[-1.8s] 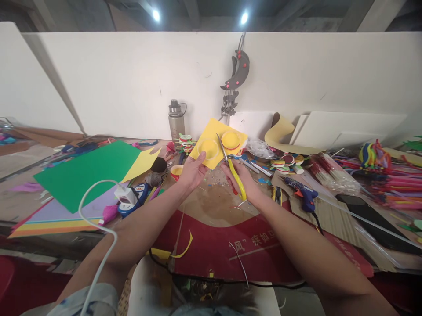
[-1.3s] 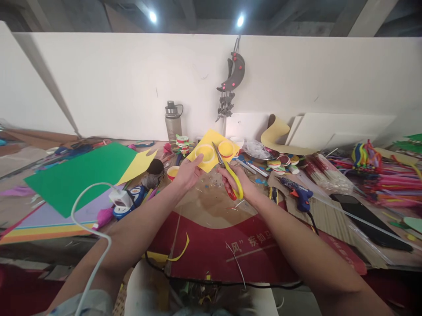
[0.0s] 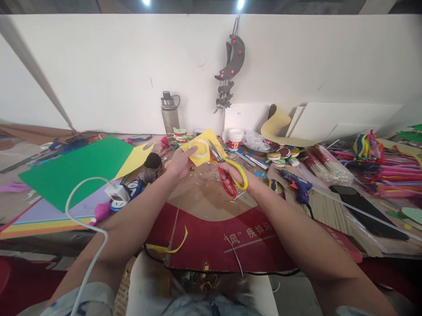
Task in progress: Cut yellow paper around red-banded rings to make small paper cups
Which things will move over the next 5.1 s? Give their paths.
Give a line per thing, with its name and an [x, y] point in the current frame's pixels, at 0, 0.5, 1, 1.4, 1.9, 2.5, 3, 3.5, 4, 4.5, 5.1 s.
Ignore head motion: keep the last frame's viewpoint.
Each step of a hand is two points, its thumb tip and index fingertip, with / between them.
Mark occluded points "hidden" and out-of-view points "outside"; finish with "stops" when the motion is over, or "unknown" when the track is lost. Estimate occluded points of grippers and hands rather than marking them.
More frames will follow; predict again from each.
yellow and red scissors: [226, 166] [230, 166] [229, 166] [226, 164] [233, 156] [238, 157] [231, 158] [225, 161] stops
yellow paper with cup ring: [200, 148] [206, 154] [205, 154] [197, 141] [209, 151] [215, 154] [203, 138] stops
red-banded ring on yellow paper: [217, 151] [225, 147] [222, 153] [214, 168] stops
left hand: [201, 146]/[200, 142] [206, 150]/[208, 148] [205, 151]/[207, 149] [193, 138]/[193, 137] [202, 143]/[206, 144] [213, 160]/[215, 152] [199, 144]/[198, 137] [201, 145]/[198, 141] [201, 145]/[198, 141] [201, 144]/[198, 135] [203, 149]/[201, 135]
right hand: [215, 166]/[218, 170] [219, 163]/[220, 166] [218, 162]/[222, 166] [210, 159]/[219, 166] [223, 150]/[223, 156] [222, 153]/[224, 160] [219, 154]/[221, 162] [213, 158]/[219, 169] stops

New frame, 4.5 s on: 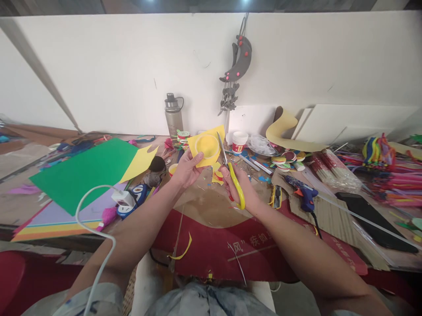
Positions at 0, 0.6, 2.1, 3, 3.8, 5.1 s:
yellow paper with cup ring: [208, 146] [209, 148] [208, 152] [207, 152] [205, 153] [220, 135]
left hand: [205, 152]/[202, 141] [208, 157]/[205, 141] [204, 158]/[207, 142] [202, 156]/[205, 138] [200, 155]/[203, 139] [216, 133]/[218, 128]

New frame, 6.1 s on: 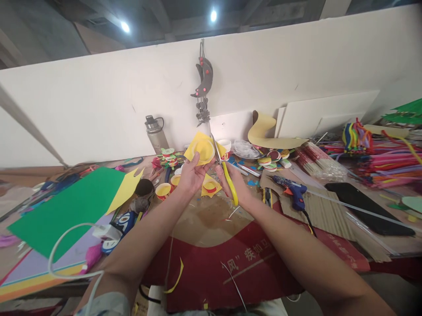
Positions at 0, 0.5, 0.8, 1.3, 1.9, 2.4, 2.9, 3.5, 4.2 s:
yellow and red scissors: [224, 168] [219, 173] [217, 175] [216, 179] stops
yellow paper with cup ring: [202, 149] [196, 153] [193, 155] [190, 158] [187, 159] [192, 162] stops
left hand: [199, 148]/[198, 141] [193, 153]/[191, 145] [188, 156]/[188, 148] [183, 158]/[185, 152] [188, 162]/[183, 154] [192, 166]/[189, 159] [193, 167]/[190, 159] [193, 167]/[191, 158] [186, 163]/[188, 159]
right hand: [214, 166]/[216, 174] [207, 171]/[210, 177] [204, 175]/[208, 181] [201, 178]/[209, 185] [202, 179]/[205, 185] [204, 178]/[212, 185] [203, 179]/[208, 184] [203, 179]/[212, 185] [202, 181]/[212, 188]

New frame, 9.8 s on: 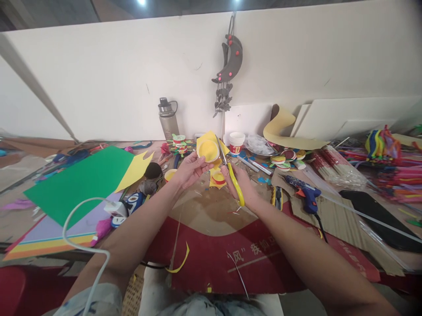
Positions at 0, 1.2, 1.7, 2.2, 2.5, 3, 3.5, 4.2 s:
left hand: [208, 157]/[207, 151] [197, 148]/[200, 145] [206, 152]/[203, 149] [209, 154]/[207, 153] [210, 154]/[207, 153] [207, 152]/[205, 151] [201, 148]/[201, 145] [206, 152]/[203, 141]

